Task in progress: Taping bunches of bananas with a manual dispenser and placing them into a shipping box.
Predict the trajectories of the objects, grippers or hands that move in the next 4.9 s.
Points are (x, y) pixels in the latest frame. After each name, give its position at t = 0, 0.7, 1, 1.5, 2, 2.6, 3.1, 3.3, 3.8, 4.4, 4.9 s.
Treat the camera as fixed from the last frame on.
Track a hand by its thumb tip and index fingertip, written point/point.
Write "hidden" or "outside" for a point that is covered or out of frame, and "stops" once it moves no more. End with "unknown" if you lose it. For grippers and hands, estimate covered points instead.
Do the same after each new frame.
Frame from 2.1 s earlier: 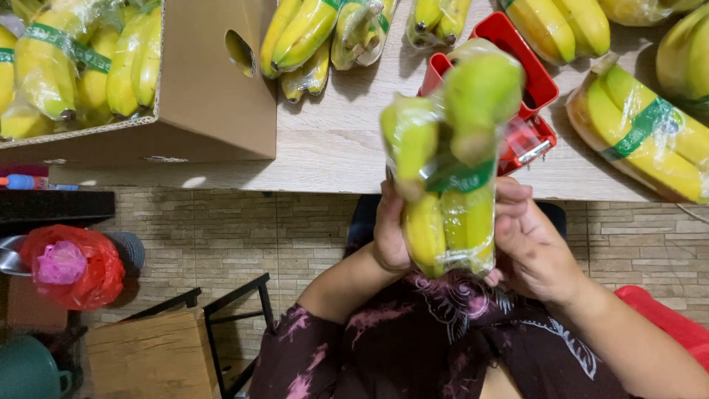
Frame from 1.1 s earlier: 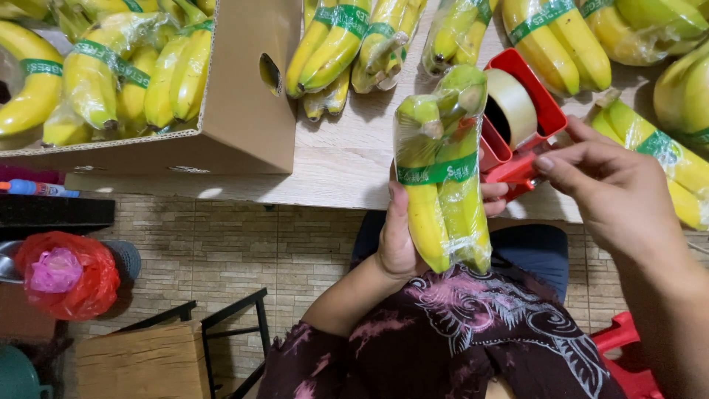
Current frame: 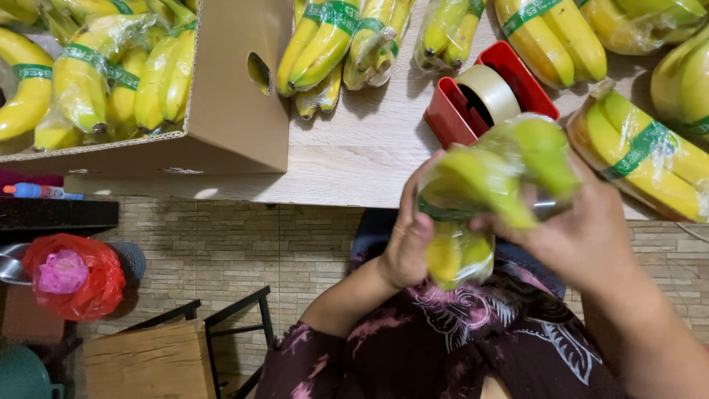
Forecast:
wrapped banana bunch with green band: (482, 194) (427, 207) (433, 216) (425, 221) (456, 242) (462, 255) (467, 292) (539, 234) outside outside outside
left hand: (424, 219)/(439, 157) (383, 194)/(455, 154) (353, 191)/(446, 157) (402, 224)/(446, 165) (448, 309)/(480, 198) (456, 326)/(484, 232) (405, 277)/(535, 267) (395, 225)/(496, 168) (415, 144)/(412, 99) (405, 120)/(417, 101) (391, 122)/(398, 92)
right hand: (479, 222)/(504, 153) (438, 277)/(475, 209) (536, 158)/(545, 152) (565, 184)/(561, 194) (561, 257)/(553, 283) (518, 287)/(512, 239) (518, 368)/(460, 285) (607, 318)/(528, 283) outside outside outside

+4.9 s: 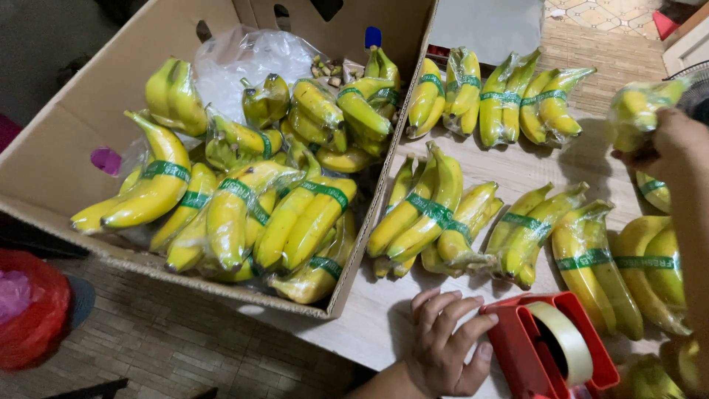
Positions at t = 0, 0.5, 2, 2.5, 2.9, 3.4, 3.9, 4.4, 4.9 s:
wrapped banana bunch with green band: (642, 114) (668, 355) outside outside outside outside outside outside outside
left hand: (489, 348)/(495, 318) outside/(514, 336) outside outside outside outside outside outside/(501, 384) outside/(504, 396)
right hand: (655, 108)/(641, 105) outside/(660, 367) outside outside outside outside outside/(574, 394) outside outside

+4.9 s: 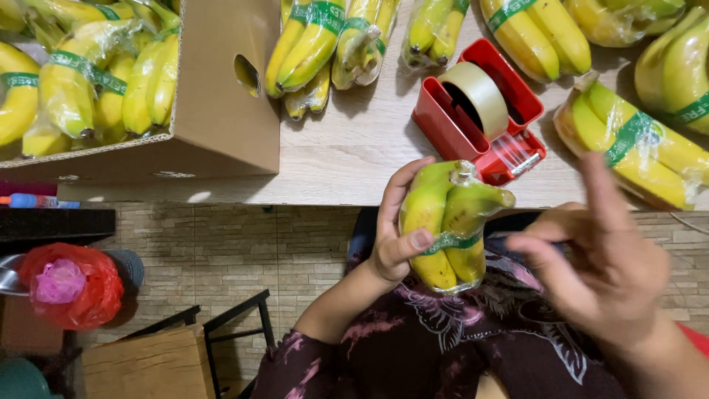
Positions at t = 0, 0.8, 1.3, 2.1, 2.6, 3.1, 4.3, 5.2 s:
wrapped banana bunch with green band: (448, 227) (449, 260) (422, 195) (421, 192) (422, 218) (392, 173) (416, 198) outside
left hand: (428, 238)/(428, 163) (415, 254)/(458, 185) (374, 176)/(401, 147) (391, 204)/(369, 142) (372, 214)/(388, 143) (324, 174)/(371, 141) (381, 217)/(363, 173) (417, 145)/(377, 110)
right hand: (513, 240)/(599, 162) (504, 222)/(508, 215) (537, 146)/(534, 150) (469, 280)/(481, 170) (472, 262)/(459, 246) (512, 147)/(515, 138) (472, 216)/(486, 190) outside

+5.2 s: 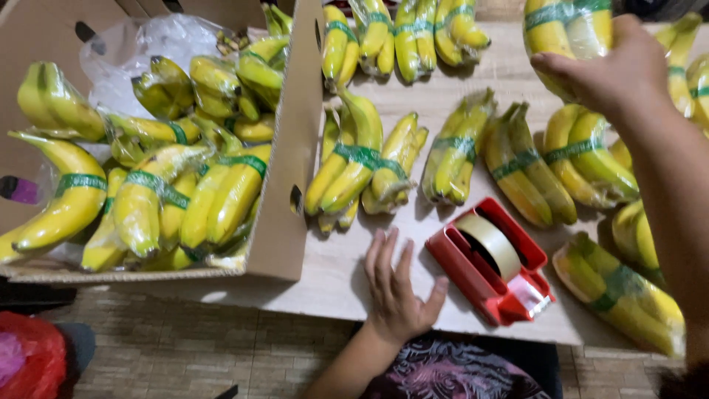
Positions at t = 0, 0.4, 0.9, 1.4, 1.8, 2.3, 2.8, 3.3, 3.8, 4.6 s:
wrapped banana bunch with green band: (567, 31) (524, 64) (527, 68) (527, 68) (527, 68) hidden hidden hidden hidden hidden
wrapped banana bunch with green band: (460, 31) (460, 31) (463, 24) (516, 30) (478, 327) (468, 324) (456, 329) (423, 290) (409, 291) (460, 321)
left hand: (444, 278)/(412, 246) (446, 272)/(429, 247) (435, 260)/(424, 236) (433, 276)/(406, 244) (452, 360)/(432, 262) (453, 355)/(424, 271) (500, 372)/(450, 280) (432, 322)/(424, 266) (418, 321)/(406, 266) (447, 319)/(435, 272)
right hand: (535, 64)/(586, 38) (485, 74)/(538, 46) (466, 39)/(484, 38) (552, 80)/(548, 56) (531, 396)/(579, 328) (589, 378)/(604, 386) (508, 395)/(530, 350) (537, 283)/(532, 275) (558, 318)/(556, 329) (567, 398)/(486, 375)

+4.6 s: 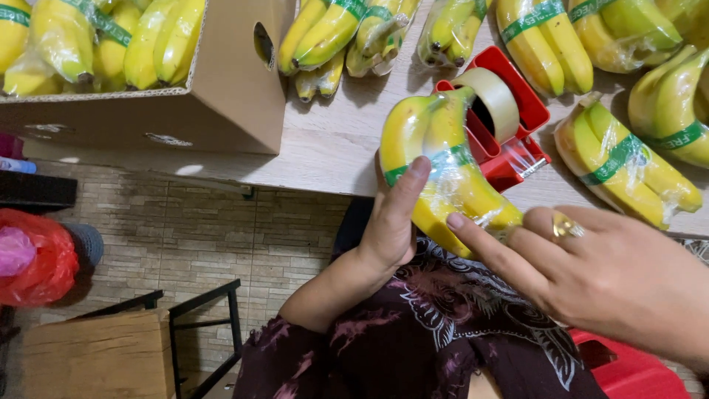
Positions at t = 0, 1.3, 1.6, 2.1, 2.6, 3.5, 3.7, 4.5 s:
wrapped banana bunch with green band: (441, 172) (440, 183) (431, 173) (429, 166) (434, 186) (441, 196) (434, 206) (444, 247)
left hand: (426, 164)/(420, 128) (410, 186)/(427, 139) (391, 167)/(417, 123) (408, 171)/(399, 117) (416, 212)/(409, 122) (390, 193)/(458, 160) (392, 196)/(470, 204) (412, 264)/(469, 181)
right hand: (541, 246)/(461, 221) (529, 147)/(525, 155) (546, 184)/(543, 188) (530, 279)/(549, 201) (486, 273)/(489, 199) (555, 167)/(559, 178) (545, 182)/(549, 188) (511, 234)/(508, 214)

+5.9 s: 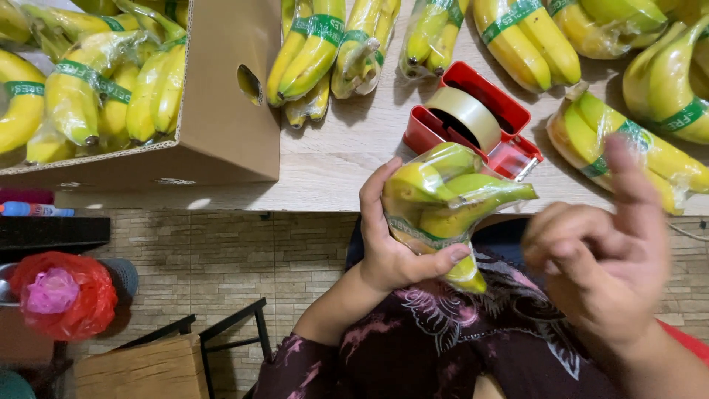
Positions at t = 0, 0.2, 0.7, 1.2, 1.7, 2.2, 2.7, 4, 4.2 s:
wrapped banana bunch with green band: (446, 211) (448, 215) (458, 249) (430, 70) outside outside outside hidden hidden
wrapped banana bunch with green band: hidden hidden hidden outside outside outside outside (451, 262) (439, 255)
left hand: (460, 249)/(392, 164) (464, 258)/(394, 175) (437, 252)/(467, 179) (414, 213)/(348, 119) (397, 148)/(354, 120) (396, 137)/(376, 109) (389, 146)/(362, 118) (451, 247)/(453, 178) (443, 242)/(439, 176)
right hand: (550, 242)/(606, 141) (510, 215)/(513, 186) (523, 237)/(499, 130) (454, 156)/(484, 46) outside outside outside (553, 174)/(578, 142) (522, 158)/(518, 155)

